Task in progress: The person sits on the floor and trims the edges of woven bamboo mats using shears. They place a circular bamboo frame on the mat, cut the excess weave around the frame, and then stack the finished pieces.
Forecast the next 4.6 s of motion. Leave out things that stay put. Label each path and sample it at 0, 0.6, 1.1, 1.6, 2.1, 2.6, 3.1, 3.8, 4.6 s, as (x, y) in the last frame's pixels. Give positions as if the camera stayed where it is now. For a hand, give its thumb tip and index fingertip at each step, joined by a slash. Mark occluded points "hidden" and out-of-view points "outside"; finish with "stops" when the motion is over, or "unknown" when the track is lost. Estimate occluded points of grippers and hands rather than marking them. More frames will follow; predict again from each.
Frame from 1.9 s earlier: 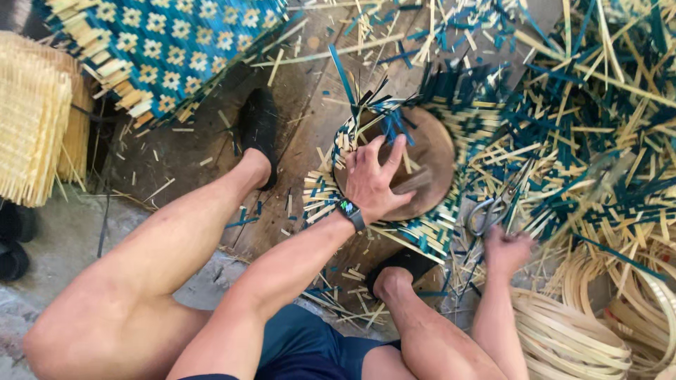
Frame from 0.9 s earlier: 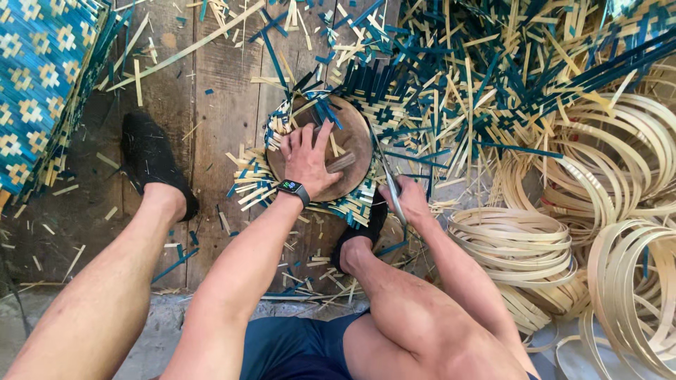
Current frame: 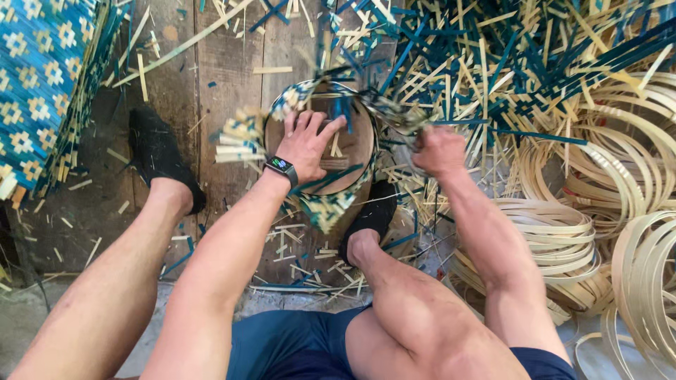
metal shears: (399, 129) (391, 138) (391, 134) (388, 132) (381, 140) (380, 134) (377, 120) (382, 126) (388, 134)
ragged teal and cream weave offcut: hidden (398, 117) (400, 108) (401, 109) (400, 117) (397, 108) (389, 94) (419, 109) (421, 101)
left hand: (323, 173)/(345, 117) (348, 138)/(280, 110) (349, 134)/(298, 105) (351, 157)/(321, 108) (352, 166)/(332, 116) (339, 175)/(342, 123) (333, 181)/(349, 142) (353, 170)/(324, 113) (351, 181)/(343, 119)
right hand: (413, 142)/(426, 133) (410, 142)/(414, 125) (407, 129)/(412, 117) (402, 129)/(410, 118) (397, 139)/(414, 125) (398, 131)/(405, 113) (394, 138)/(400, 114) (406, 133)/(411, 125) (404, 152)/(413, 135)

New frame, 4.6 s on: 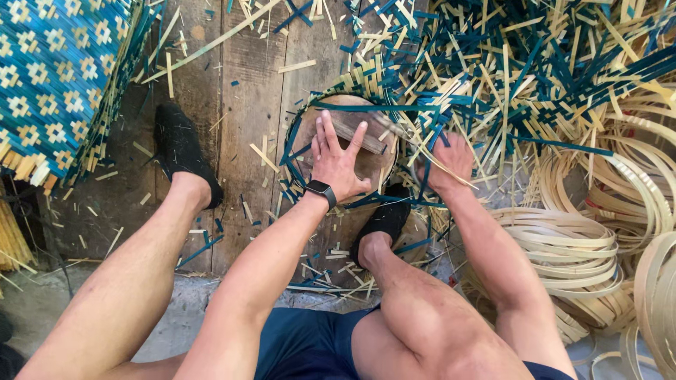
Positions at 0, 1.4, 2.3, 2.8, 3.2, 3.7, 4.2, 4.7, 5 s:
metal shears: (408, 137) (409, 138) (418, 129) (414, 132) (399, 128) (404, 126) (401, 121) (397, 118) (433, 105)
round-framed woven bamboo tray: (343, 146) (341, 147) (342, 149) (343, 151) (343, 151) (342, 152) (341, 157) stops
ragged teal and cream weave offcut: (444, 106) (451, 90) (449, 92) (446, 94) (449, 98) (448, 99) (446, 99) (441, 94) (457, 83)
left hand: (368, 183)/(364, 121) (373, 158)/(341, 113) (367, 178)/(361, 123) (360, 187)/(369, 136) (360, 186)/(370, 136) (358, 188)/(369, 136) (351, 197)/(375, 152) (346, 199)/(374, 160) (347, 196)/(373, 165)
right hand: (423, 156)/(432, 140) (429, 154)/(446, 131) (434, 136)/(441, 129) (424, 141)/(433, 138) (420, 157)/(432, 139) (431, 141)/(435, 131) (421, 144)/(432, 124) (417, 134)/(435, 107) (442, 124)/(469, 102)

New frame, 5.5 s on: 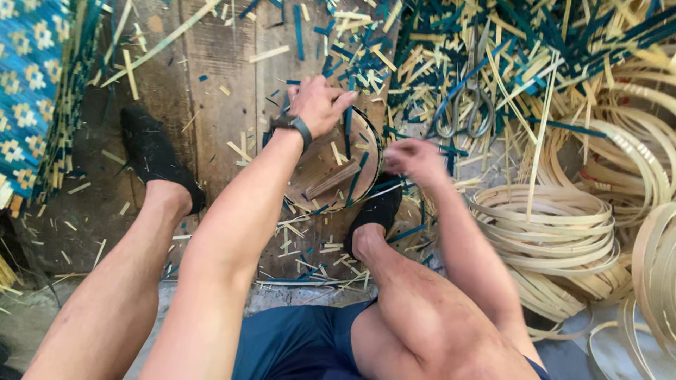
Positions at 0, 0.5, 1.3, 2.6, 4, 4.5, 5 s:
round wooden mould with two cleats: (325, 156) (317, 156) (317, 152) (324, 137) (429, 158) (271, 150) (268, 175)
round-framed woven bamboo tray: (325, 157) (317, 157) (317, 153) (320, 142) (153, 59) outside hidden
bundle of teal patterned woven mats: (30, 90) (30, 90) (30, 90) (30, 90) (30, 90) (30, 90) outside
left hand: (352, 100)/(344, 100) (359, 114)/(343, 103) (278, 112)/(271, 112) (303, 185)/(302, 186) (247, 124)/(237, 105) (117, 154)/(112, 140) outside
right hand: (392, 155)/(396, 150) (372, 156)/(377, 154) (392, 152)/(403, 145) (373, 165)/(381, 168) (461, 157)/(432, 135) (292, 154)/(328, 86) (354, 183)/(372, 153)

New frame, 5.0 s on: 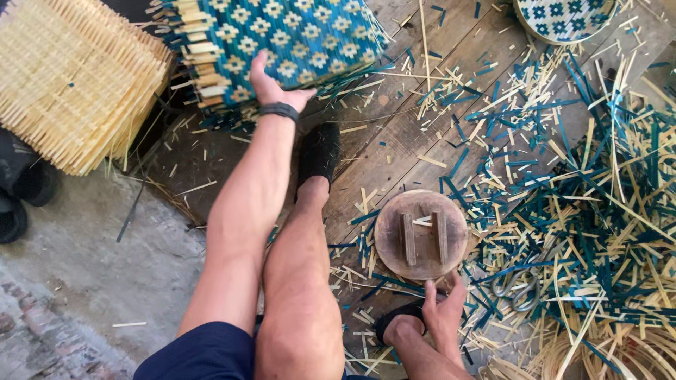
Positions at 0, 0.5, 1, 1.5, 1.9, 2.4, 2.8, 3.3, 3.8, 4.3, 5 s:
bundle of teal patterned woven mats: (275, 40) (261, 27) (195, 6) (28, 191) outside (86, 308) stops
bundle of teal patterned woven mats: hidden (289, 47) (289, 47) (289, 47) (289, 47) (289, 47) (289, 47) (289, 47) (279, 37) (281, 30) (295, 30)
left hand: (261, 52)/(276, 60) (257, 27)/(264, 41) outside outside (30, 349)/(0, 368) (147, 348)/(166, 344) (276, 149)/(278, 158) (247, 61)/(225, 80) (250, 72)/(236, 87) (228, 91)/(227, 90) (242, 80)/(261, 73)
right hand: (428, 282)/(452, 271) (429, 296)/(435, 288) (441, 291)/(444, 284) (461, 276)/(464, 271) (463, 275)/(467, 274) (467, 262)/(470, 263) (472, 277)/(474, 271) (468, 303)/(472, 302) (481, 290)/(480, 285) (366, 96)/(364, 104) (346, 76)/(342, 69)

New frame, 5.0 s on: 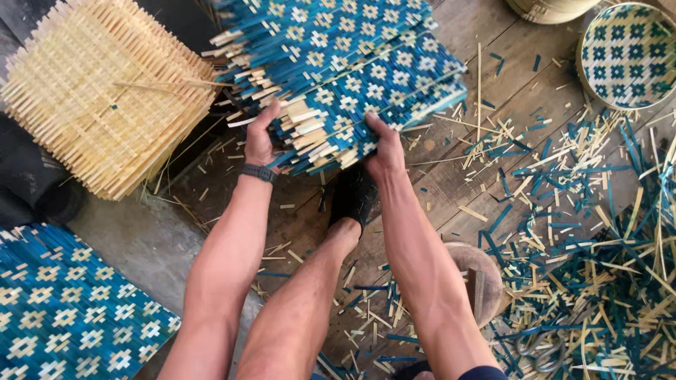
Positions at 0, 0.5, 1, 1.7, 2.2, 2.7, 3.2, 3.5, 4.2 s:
bundle of teal patterned woven mats: (338, 72) (340, 120) outside (20, 288) (82, 283) stops
stack of smaller teal woven mats: hidden hidden (304, 107) (304, 107) (304, 107) (304, 107) (323, 74) (330, 101) (324, 190)
large teal patterned woven mat: hidden hidden hidden outside outside (52, 230) (148, 180) stops
left hand: (273, 106)/(291, 101) (239, 177)/(246, 151) outside (80, 293)/(22, 260) (113, 272)/(88, 239) (175, 268)/(162, 244) (263, 116)/(253, 118) (183, 115)/(186, 114) (241, 184)/(244, 186)
right hand: (369, 114)/(365, 106) (381, 173)/(386, 135) (285, 352)/(278, 303) (470, 276)/(475, 249) (507, 309)/(504, 292) (480, 318)/(476, 306) (460, 351)/(453, 342) (478, 345)/(478, 335) (296, 216)/(287, 209)

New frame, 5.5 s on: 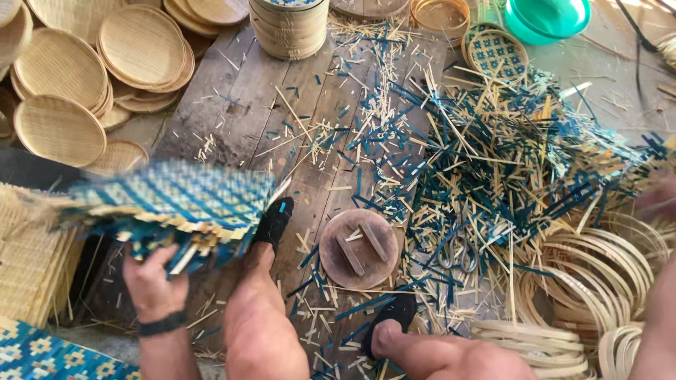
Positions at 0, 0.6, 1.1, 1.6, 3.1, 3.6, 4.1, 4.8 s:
round wooden mould with two cleats: (358, 248) (358, 248) (358, 248) (348, 241) (329, 242) (329, 242) (329, 242) hidden
stack of smaller teal woven mats: (174, 206) (184, 155) (182, 156) (187, 169) (171, 174) stops
small teal patterned woven mat: hidden (186, 154) (184, 155) (187, 169) (167, 173) (166, 177) (233, 203) (325, 238)
left hand: (176, 250)/(155, 227) (213, 219)/(195, 192) (203, 214)/(195, 203) (174, 239)/(168, 224) (157, 185)/(150, 179) (184, 224)/(181, 225) (161, 108)/(153, 116) (304, 263)/(300, 240)
right hand: (585, 201)/(584, 201) (421, 344)/(421, 338) (434, 335)/(437, 336) (331, 262)/(358, 221) (342, 285)/(338, 291) (345, 294)/(338, 295) (370, 282)/(365, 289) (371, 266)/(376, 263)

